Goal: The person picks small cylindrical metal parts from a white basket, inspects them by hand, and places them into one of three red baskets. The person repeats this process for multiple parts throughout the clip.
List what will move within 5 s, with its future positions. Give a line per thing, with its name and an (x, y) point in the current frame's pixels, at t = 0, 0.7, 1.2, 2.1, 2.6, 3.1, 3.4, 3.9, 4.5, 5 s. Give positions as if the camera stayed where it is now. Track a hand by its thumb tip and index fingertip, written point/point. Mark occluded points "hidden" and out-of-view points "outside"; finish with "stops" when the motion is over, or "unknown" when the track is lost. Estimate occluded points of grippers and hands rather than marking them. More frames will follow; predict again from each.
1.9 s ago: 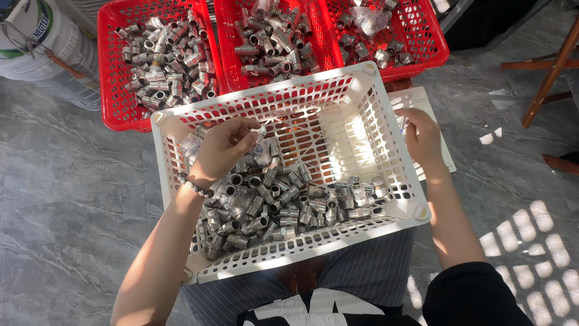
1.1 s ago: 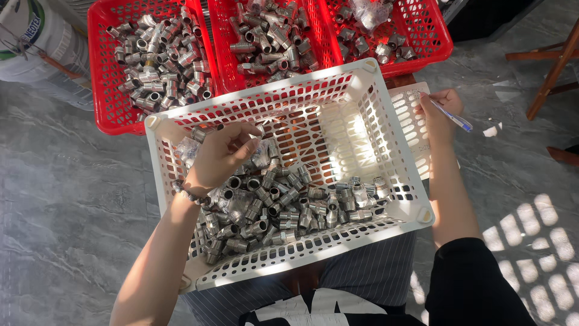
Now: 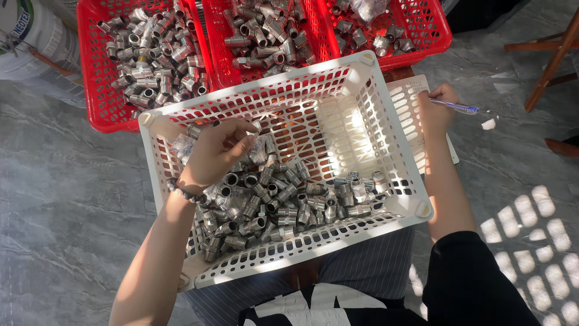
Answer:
silver tee fitting with hex nut: (365, 187) (365, 187) (365, 187) (365, 187) (364, 188) (324, 121) (294, 125) (280, 123) (280, 154) (274, 140)
left hand: (251, 139)/(256, 132) (254, 135)/(259, 127) (257, 138)/(260, 131) (260, 137)/(265, 131) (263, 138)/(266, 133) (263, 138)/(267, 131) (278, 153)/(276, 114) (263, 136)/(262, 118) (277, 166)/(270, 145) (274, 157)/(265, 137)
right hand: (425, 91)/(428, 97) (387, 86)/(383, 81) (367, 189)/(364, 184) (370, 187)/(362, 179) (358, 186)/(356, 180) (339, 118)/(331, 107) (322, 119)/(314, 112) (305, 129)/(299, 103) (297, 153)/(296, 139) (299, 142)/(291, 125)

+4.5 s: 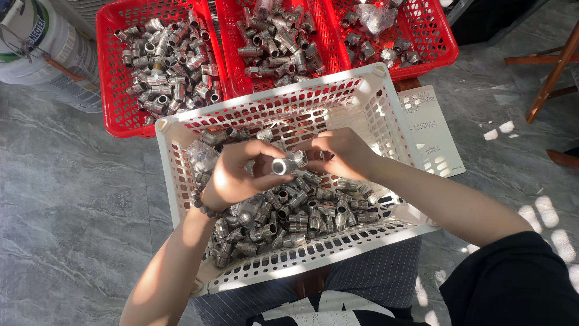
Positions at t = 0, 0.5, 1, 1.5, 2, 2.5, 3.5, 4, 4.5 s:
silver tee fitting with hex nut: (289, 164) (284, 150) (293, 164) (294, 141) (292, 147) (293, 143) (291, 141) (300, 124) (254, 75)
left hand: (288, 175)/(281, 155) (284, 167)/(276, 148) (289, 164)/(288, 145) (282, 160)/(271, 139) (280, 157)/(275, 162) (280, 159)/(272, 154) (278, 156)/(268, 138) (280, 148)/(271, 123) (278, 158)/(277, 127)
right hand: (305, 162)/(304, 149) (307, 152)/(300, 135) (302, 177)/(303, 155) (312, 147)/(312, 127) (312, 138)/(316, 139) (312, 141)/(315, 134) (310, 148)/(314, 129) (324, 117)/(323, 114) (338, 45)/(326, 42)

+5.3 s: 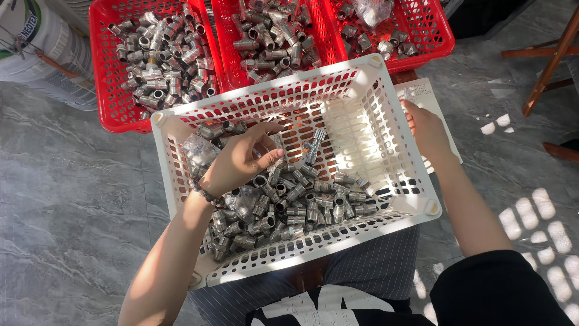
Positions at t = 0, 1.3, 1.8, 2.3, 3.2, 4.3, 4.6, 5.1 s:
blue and white pen: hidden (474, 121) (474, 125) (476, 127) hidden hidden hidden (384, 139)
long bluish metal tee fitting: (314, 145) (314, 145) (314, 145) (314, 145) (313, 150) (295, 134) (296, 134) (302, 172)
left hand: (282, 151)/(281, 129) (285, 161)/(286, 145) (284, 160)/(286, 146) (283, 159)/(285, 145) (282, 155)/(286, 143) (278, 146)/(274, 129) (280, 148)/(275, 125) (301, 183)/(302, 163)
right hand: (409, 121)/(406, 103) (437, 104)/(446, 111) (445, 111)/(451, 120) (445, 111)/(453, 121) (320, 138)/(313, 131) (313, 143)/(316, 118) (314, 142)/(317, 120) (302, 163)/(291, 148)

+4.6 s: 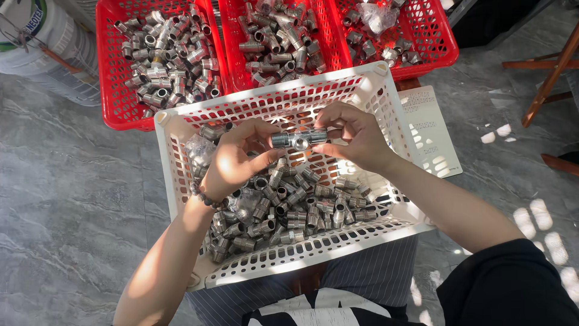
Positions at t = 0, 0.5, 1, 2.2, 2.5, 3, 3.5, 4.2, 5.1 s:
blue and white pen: hidden (386, 147) hidden hidden hidden hidden hidden (468, 151) (474, 138)
long bluish metal tee fitting: (299, 139) (304, 178) (300, 157) (299, 134) (315, 117) (294, 53) stops
left hand: (282, 152)/(278, 129) (302, 188)/(304, 169) (290, 164)/(292, 144) (276, 143)/(274, 110) (270, 134)/(261, 100) (260, 132)/(253, 100) (264, 136)/(262, 109) (268, 139)/(270, 123) (270, 141)/(274, 128)
right hand: (317, 147)/(320, 126) (303, 168)/(293, 152) (312, 169)/(314, 144) (317, 121)/(313, 124) (332, 104)/(324, 105) (379, 49)/(372, 42) (397, 129)/(383, 138) (469, 118)/(458, 120) (446, 119)/(451, 124)

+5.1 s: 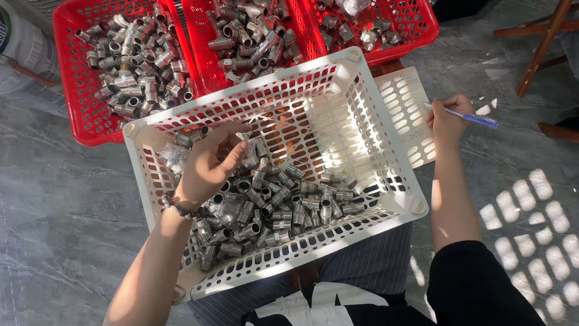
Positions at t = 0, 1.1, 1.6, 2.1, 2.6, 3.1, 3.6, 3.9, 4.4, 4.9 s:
blue and white pen: (464, 116) (467, 115) hidden hidden hidden hidden (383, 150) (383, 150) (383, 150) hidden
short straight metal fitting: (332, 177) (332, 177) (332, 177) (331, 173) (324, 170) (269, 146) (264, 156) (267, 170) (264, 152) (265, 149)
left hand: (245, 143)/(248, 128) (243, 142)/(247, 129) (244, 138)/(249, 126) (248, 138)/(253, 126) (251, 143)/(256, 130) (269, 166)/(265, 130) (266, 166)/(259, 144) (270, 171)/(268, 151) (263, 166)/(255, 143) (261, 166)/(253, 142)
right hand: (434, 99)/(440, 104) (439, 101)/(442, 103) (402, 101)/(395, 92) (329, 180)/(337, 174) (325, 181)/(331, 172) (276, 154)/(269, 129) (275, 159)/(274, 147) (264, 178)/(261, 165) (275, 156)/(272, 140) (276, 155)/(274, 138)

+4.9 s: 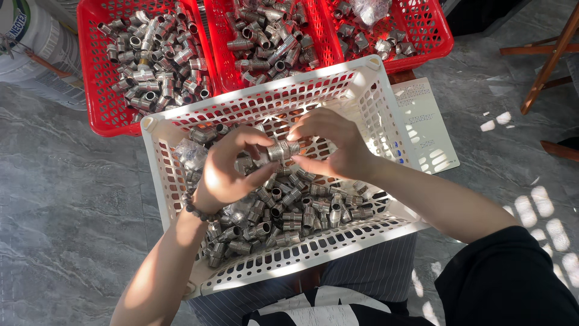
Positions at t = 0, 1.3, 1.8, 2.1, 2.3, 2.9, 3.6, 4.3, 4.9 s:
blue and white pen: hidden hidden hidden hidden hidden hidden (460, 121) (449, 113) (457, 112)
short straight metal fitting: (283, 150) (283, 149) (178, 113) hidden hidden hidden hidden hidden hidden
left hand: (279, 167)/(272, 142) (277, 158)/(273, 141) (208, 108)/(174, 92) (251, 138)/(247, 113) (255, 143)/(253, 118) (257, 148)/(259, 129) (260, 153)/(266, 140) (265, 158)/(269, 146) (265, 158)/(271, 147)
right hand: (292, 157)/(292, 141) (295, 156)/(297, 141) (298, 140)/(293, 128) (367, 93)/(366, 80) (395, 122)/(403, 110) (423, 139)/(411, 131) (453, 105)/(452, 104) (420, 86)/(426, 95) (423, 100)/(428, 103)

